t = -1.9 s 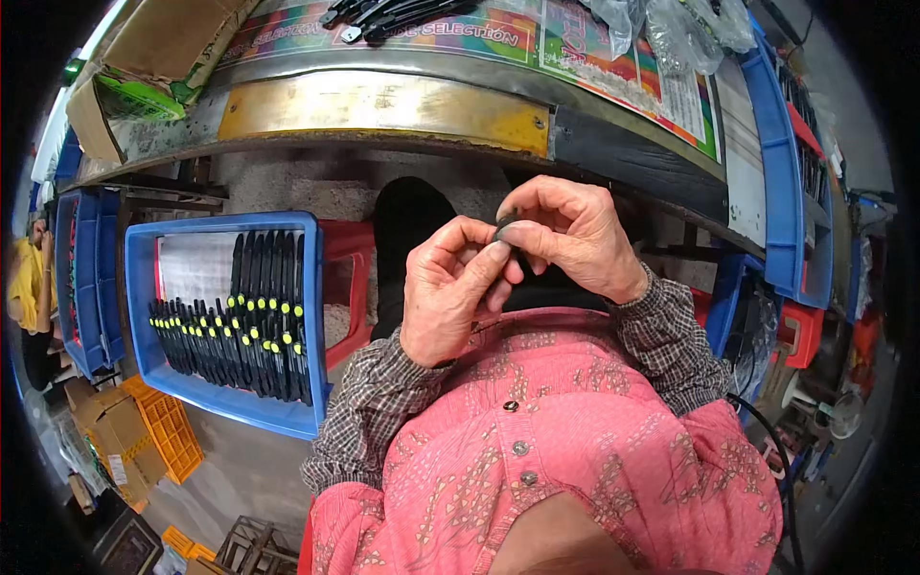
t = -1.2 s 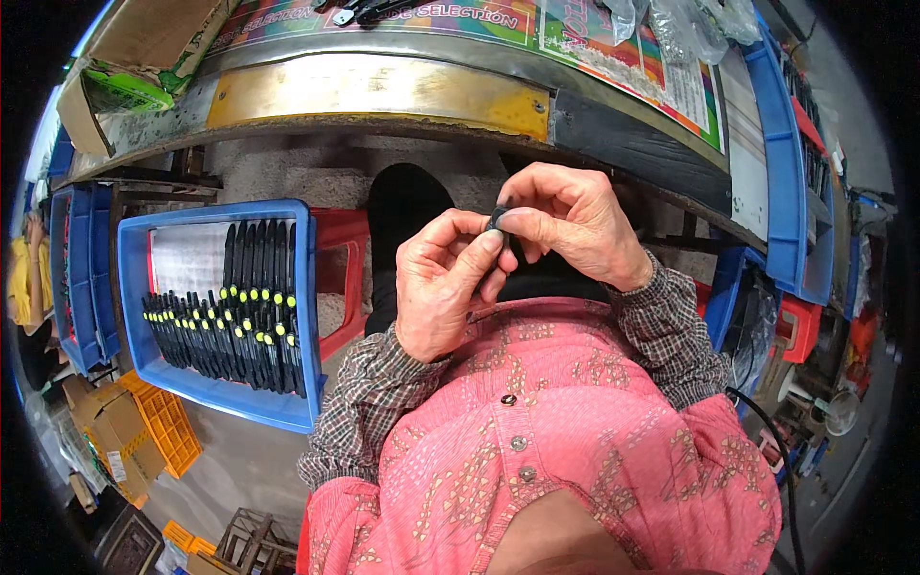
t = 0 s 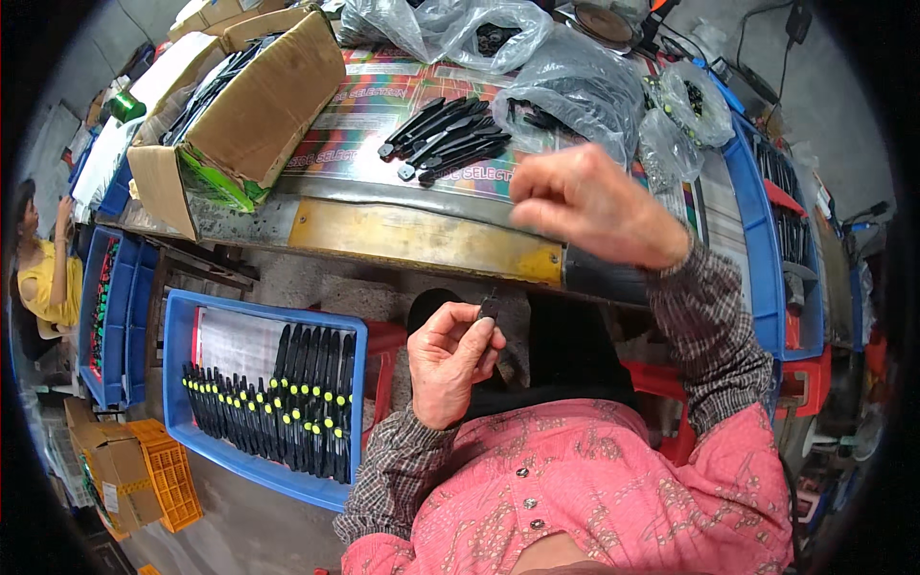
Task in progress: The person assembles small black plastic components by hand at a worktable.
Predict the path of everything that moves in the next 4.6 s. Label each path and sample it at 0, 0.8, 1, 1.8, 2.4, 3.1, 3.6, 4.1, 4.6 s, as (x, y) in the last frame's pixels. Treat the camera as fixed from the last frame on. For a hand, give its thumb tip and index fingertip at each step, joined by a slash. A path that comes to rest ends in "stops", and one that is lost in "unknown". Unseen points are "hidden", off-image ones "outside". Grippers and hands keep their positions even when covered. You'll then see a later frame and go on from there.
black plastic handle piece with thin prong: (487, 309) (440, 204) (441, 208) (450, 215) (447, 211) (485, 242) (536, 327) (552, 344) (565, 353)
black plastic stem with round head: hidden hidden hidden hidden hidden (528, 181) (573, 296) (581, 320) (586, 333)
left hand: (487, 323)/(487, 320) (441, 220)/(444, 213) (441, 225)/(441, 217) (449, 232)/(451, 219) (449, 227)/(450, 218) (483, 258)/(486, 252) (531, 340)/(536, 337) (548, 358)/(552, 350) (558, 367)/(563, 358)
right hand: (521, 211)/(528, 201) outside outside outside outside (539, 178)/(516, 172) (583, 288)/(572, 279) (592, 311)/(588, 305) (594, 319)/(589, 322)

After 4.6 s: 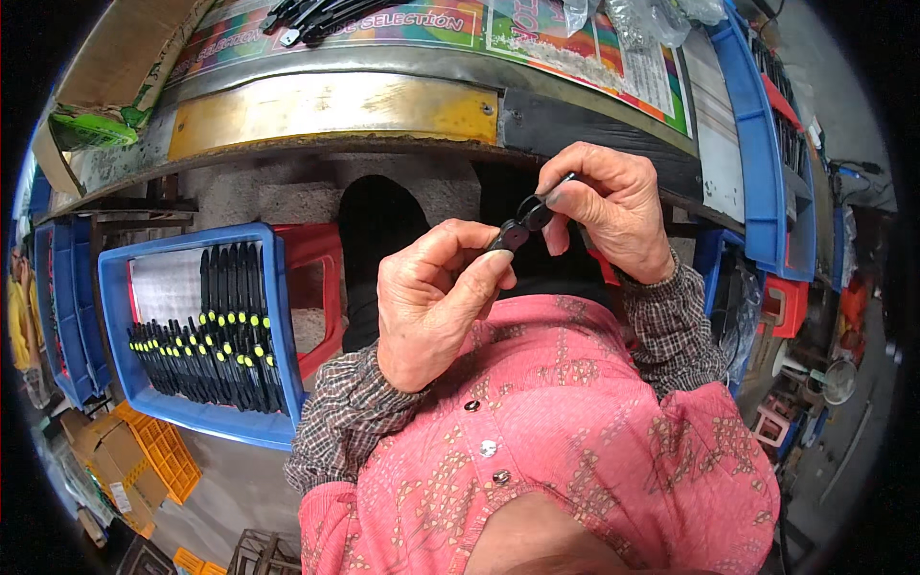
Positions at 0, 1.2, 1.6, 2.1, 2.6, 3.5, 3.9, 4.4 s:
black plastic handle piece with thin prong: (509, 237) (512, 254) (517, 257) (512, 256) (520, 263) (518, 261) (519, 248) (471, 229)
black plastic stem with round head: (538, 210) (536, 234) (538, 241) (532, 240) (529, 245) (526, 248) (525, 238) (482, 215)
left hand: (500, 257)/(507, 244) (505, 274)/(503, 256) (503, 276)/(509, 254) (512, 273)/(511, 265) (519, 266)/(521, 269) unknown
right hand: (548, 189)/(542, 194) (546, 231)/(536, 223) (545, 242)/(537, 231) (534, 224)/(526, 219) (529, 220)/(521, 235) (525, 224)/(521, 239) (524, 216)/(515, 225) (592, 143)/(588, 119)

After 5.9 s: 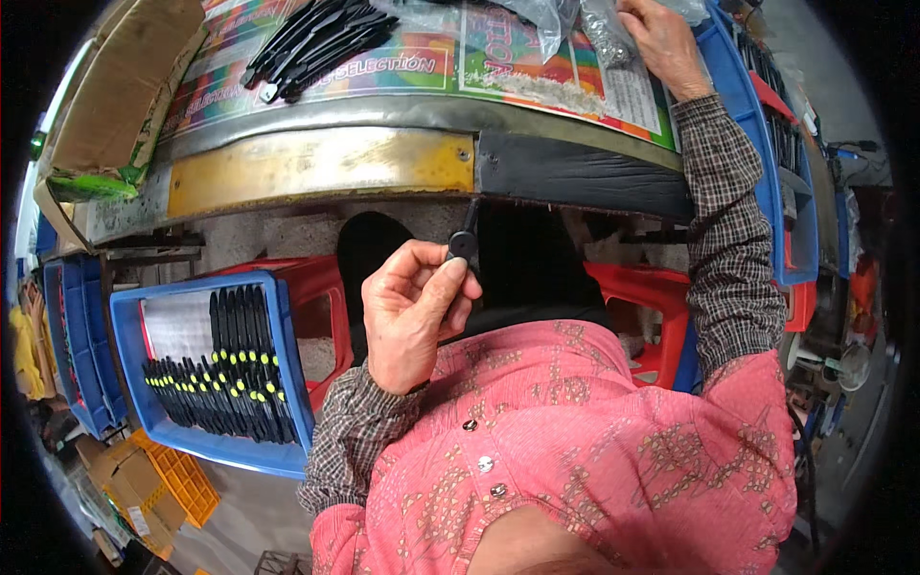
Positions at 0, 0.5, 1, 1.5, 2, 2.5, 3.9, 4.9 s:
black plastic handle piece with thin prong: (457, 254) (457, 259) (471, 265) (471, 270) stops
black plastic stem with round head: (464, 240) (463, 243) (479, 249) (480, 251) (478, 248) (472, 242) (476, 242) (474, 249)
left hand: (458, 263)/(458, 265) (458, 265)/(461, 269) (472, 275)/(474, 274) (474, 281)/(477, 276) (477, 282)/(477, 275) (472, 282)/(471, 269) (472, 283)/(470, 269) (472, 285)/(474, 279)
right hand: (623, 16)/(628, 12) (656, 28)/(647, 18) (513, 262)/(522, 246) (493, 273)/(499, 256) (488, 270)/(490, 255) (480, 267)/(487, 254) (477, 261)/(487, 227) (474, 260)/(468, 256)

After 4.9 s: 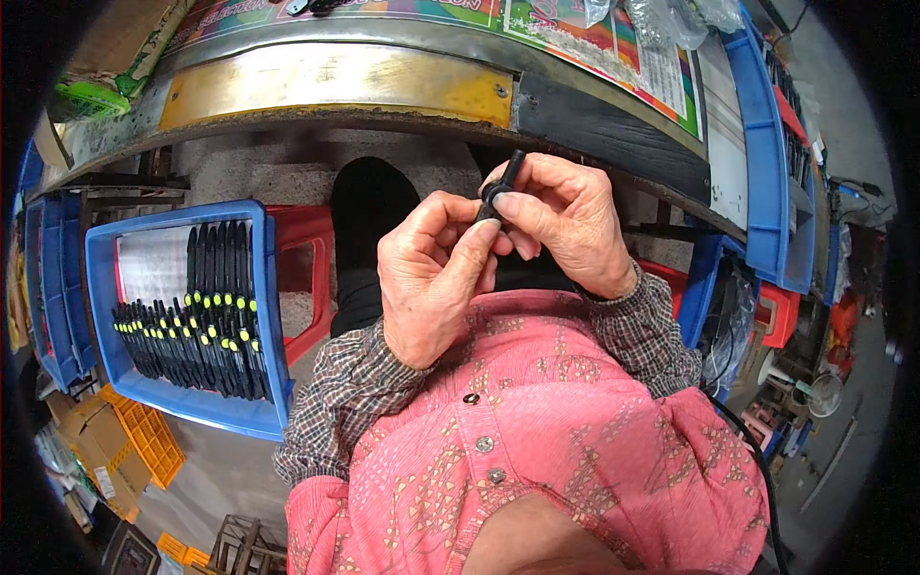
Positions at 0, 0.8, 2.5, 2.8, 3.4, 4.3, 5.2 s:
black plastic handle piece with thin prong: (486, 210) (502, 227) (479, 211) (482, 215) (478, 210) (492, 225) (486, 209)
black plastic stem with round head: (499, 188) (513, 211) (492, 188) (495, 193) (490, 188) (504, 210) (501, 186)
right hand: (499, 199)/(492, 195) (532, 172)/(509, 190) (494, 198)/(497, 203) (492, 202)/(498, 211) (490, 195)/(493, 197) (504, 185)/(493, 190) (509, 194)/(498, 187)

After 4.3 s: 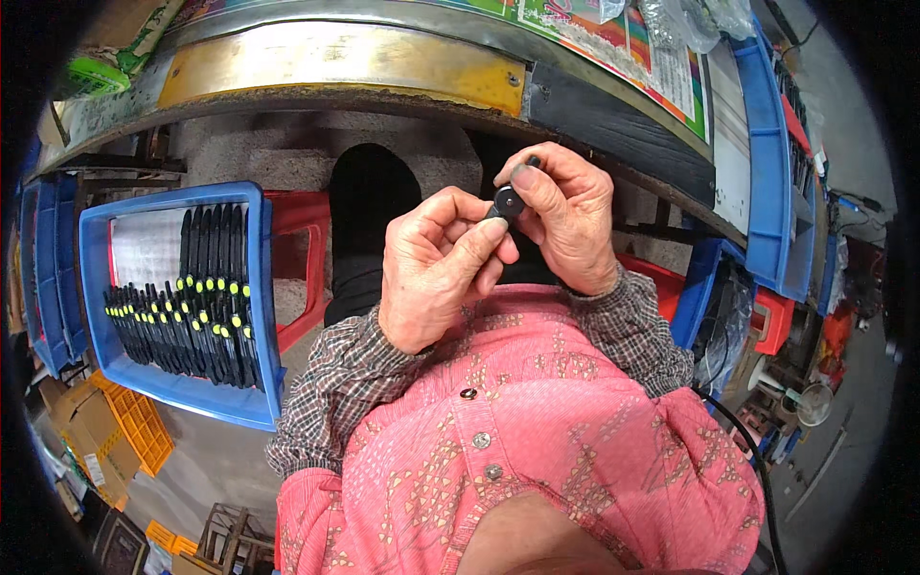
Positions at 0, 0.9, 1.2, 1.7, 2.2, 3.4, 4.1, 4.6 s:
black plastic handle piece with thin prong: (497, 213) (492, 197) (490, 192) (486, 187) (490, 189) hidden (473, 230) (495, 233)
black plastic stem with round head: (510, 198) (508, 174) (507, 167) (501, 162) (506, 163) hidden (486, 210) (509, 215)
left hand: (498, 222)/(502, 220) (496, 213)/(498, 213) (486, 211)/(482, 218) (480, 208)/(475, 216) (482, 220)/(481, 225) (474, 236)/(455, 195) (476, 262)/(458, 227) (493, 266)/(479, 225)
right hand: (512, 173)/(500, 178) (515, 183)/(504, 175) (505, 172)/(501, 168) (493, 170)/(493, 167) (499, 171)/(493, 159) (496, 164)/(475, 164) (503, 174)/(482, 171) (524, 182)/(503, 178)

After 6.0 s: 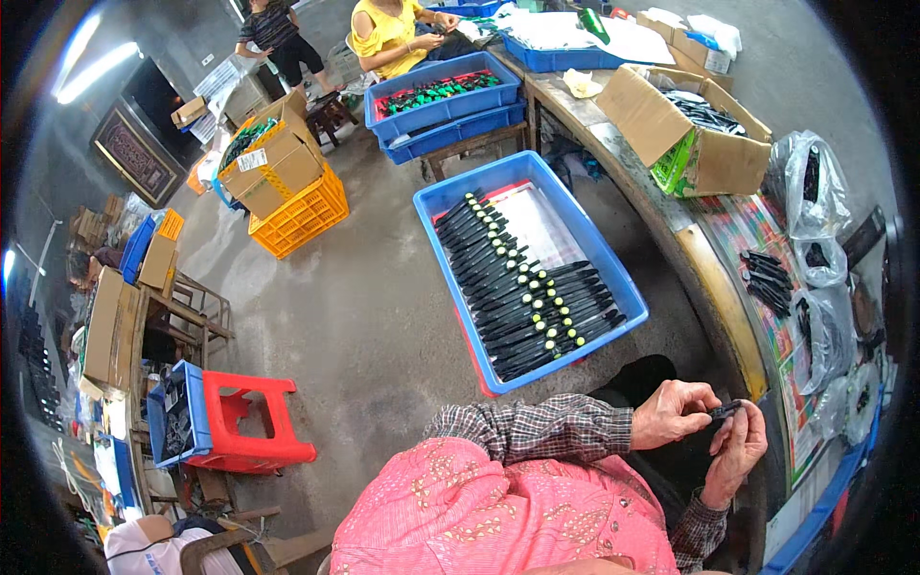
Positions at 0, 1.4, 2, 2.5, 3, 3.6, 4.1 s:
right hand: (744, 409)/(740, 402) (799, 433)/(798, 428) (831, 447)/(831, 446) (856, 420)/(855, 420) (861, 401)/(860, 402) (863, 395)/(869, 385) (867, 417)/(870, 416)

